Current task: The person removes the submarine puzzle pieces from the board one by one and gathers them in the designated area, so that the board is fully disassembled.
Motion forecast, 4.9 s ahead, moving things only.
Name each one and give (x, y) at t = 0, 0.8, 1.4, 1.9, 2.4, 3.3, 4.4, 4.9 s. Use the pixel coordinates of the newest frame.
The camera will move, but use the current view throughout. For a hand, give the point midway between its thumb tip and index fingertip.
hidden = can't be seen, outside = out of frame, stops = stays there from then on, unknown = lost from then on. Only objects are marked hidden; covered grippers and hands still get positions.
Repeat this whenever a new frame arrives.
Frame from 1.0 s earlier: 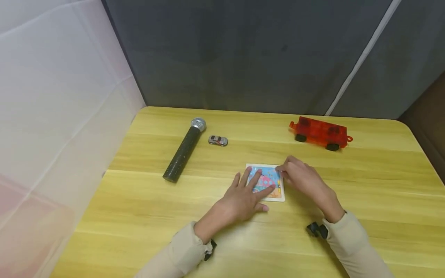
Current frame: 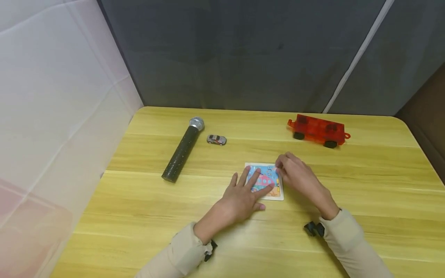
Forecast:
blue corner puzzle piece: (274, 170) (323, 169) (324, 171) stops
blue edge puzzle piece: (264, 170) (264, 170) (264, 170) (263, 170) (263, 170) (303, 169) (302, 169) (307, 170)
right hand: (266, 168) (313, 165) (312, 167) (257, 170) (258, 171) (296, 165) (291, 162) (248, 168)

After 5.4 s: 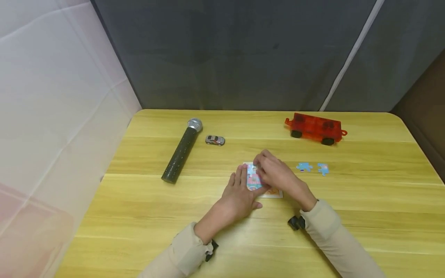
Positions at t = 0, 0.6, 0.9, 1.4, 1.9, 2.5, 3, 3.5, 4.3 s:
blue and pink corner puzzle piece: (252, 169) (252, 168) (256, 166) (287, 166) (290, 165) stops
pink and blue edge puzzle piece: (273, 179) (273, 179) (273, 179) (273, 179) (273, 179) (273, 179) (272, 179) (325, 187) (328, 186)
right hand: (247, 167) (244, 165) (250, 163) (278, 160) (280, 160) (265, 179) (266, 175) (312, 182) (292, 173)

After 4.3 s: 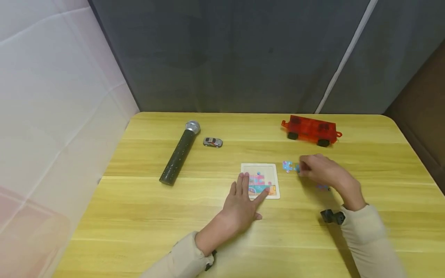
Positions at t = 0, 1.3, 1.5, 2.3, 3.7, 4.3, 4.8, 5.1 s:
pink center puzzle piece: (260, 180) (293, 178) (309, 184) (306, 184) stops
pink and blue edge puzzle piece: (252, 180) (252, 180) (252, 180) (252, 180) (250, 179) (290, 180) (286, 179) hidden
right hand: (288, 174) (283, 172) (297, 177) (290, 175) (244, 174) (282, 174) (279, 175) (264, 181)

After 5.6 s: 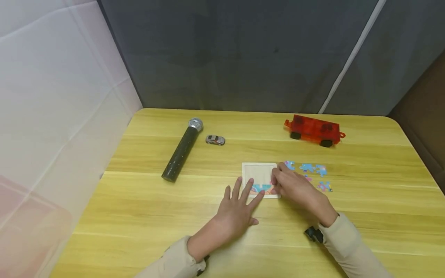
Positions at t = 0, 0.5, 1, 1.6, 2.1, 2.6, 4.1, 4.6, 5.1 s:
orange corner puzzle piece: (272, 191) (272, 190) (324, 199) (331, 202) (326, 200) stops
turquoise and orange puzzle piece: (261, 188) (261, 188) (261, 188) (261, 188) (261, 188) (261, 188) (309, 199) stops
right hand: (262, 187) (263, 186) (312, 193) (322, 192) (254, 185) (255, 185) (278, 185) (243, 187) (243, 187)

